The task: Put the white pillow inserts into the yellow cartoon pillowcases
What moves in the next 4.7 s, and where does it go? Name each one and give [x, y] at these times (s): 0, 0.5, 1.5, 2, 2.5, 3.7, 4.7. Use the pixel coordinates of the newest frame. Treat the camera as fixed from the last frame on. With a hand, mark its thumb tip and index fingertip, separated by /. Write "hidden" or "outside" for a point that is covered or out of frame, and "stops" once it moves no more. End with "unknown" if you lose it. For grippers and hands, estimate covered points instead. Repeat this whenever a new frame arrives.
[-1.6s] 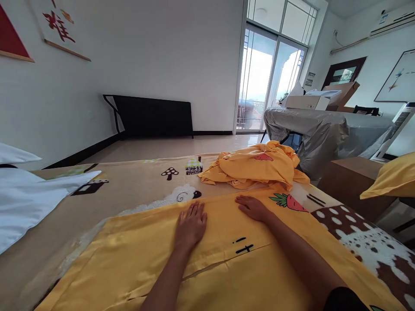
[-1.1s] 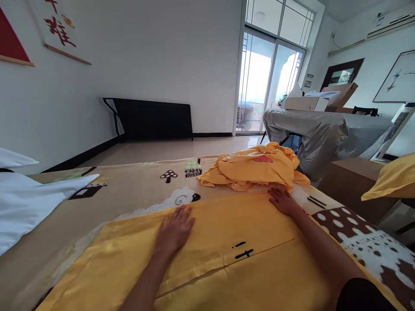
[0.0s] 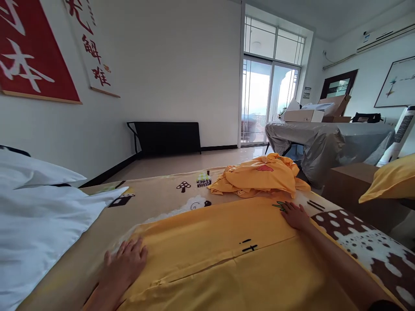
yellow carrot-print pillowcase: [230, 257] [230, 257] [230, 257] [230, 257] [230, 257] [230, 257] [229, 268]
left hand: [147, 248]/[147, 238] [208, 254]/[210, 239] unknown
right hand: [281, 210]/[278, 205] [240, 243]/[235, 230] outside/[225, 294] [346, 292]/[335, 264] outside [295, 274]/[285, 261] [241, 269]/[234, 267]

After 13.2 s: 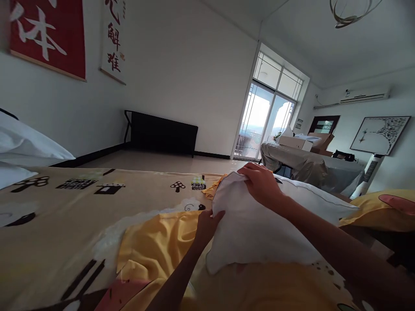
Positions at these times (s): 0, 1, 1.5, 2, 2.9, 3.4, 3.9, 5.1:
white pillow insert: [272, 225] [293, 222] [297, 234] [282, 211] [274, 216] [279, 219] [281, 220] [277, 222]
right hand: [248, 178]/[236, 178] [221, 259]/[218, 259] [220, 264]/[222, 267] [274, 187]/[267, 189] [256, 189]/[253, 191] [256, 192]/[251, 193] [261, 193]/[256, 192] [245, 222]/[242, 205]

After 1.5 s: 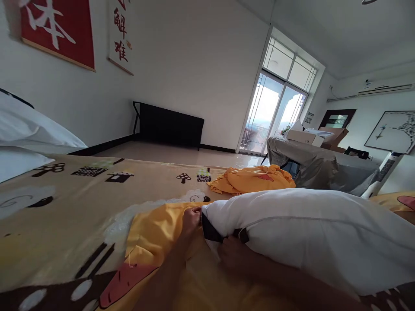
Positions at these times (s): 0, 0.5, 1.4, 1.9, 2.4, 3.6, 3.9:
white pillow insert: [305, 232] [291, 208] [281, 213] [287, 216] [289, 217] [285, 219] [285, 218]
left hand: [205, 209]/[206, 211] [231, 204]/[225, 212] [218, 216]/[207, 217] [241, 220]/[240, 221] [238, 214]/[232, 217] [235, 204]/[229, 220] [236, 203]/[227, 218]
right hand: [224, 256]/[226, 258] [283, 183]/[276, 185] [263, 183]/[260, 185] [263, 186]/[258, 188] [268, 188]/[263, 187] [251, 217]/[248, 200] [248, 208]/[243, 190]

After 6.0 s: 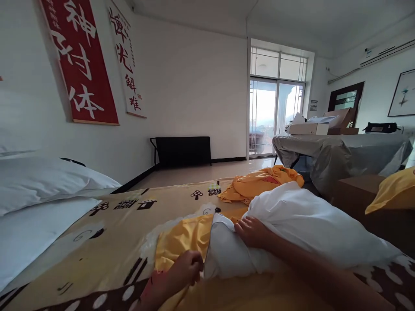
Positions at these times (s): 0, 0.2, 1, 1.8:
yellow carrot-print pillowcase: [191, 246] [190, 245] [187, 242] [197, 257]
right hand: [237, 229]/[239, 231] [241, 233]/[242, 236] [234, 247]/[235, 249] [223, 237]/[223, 237]

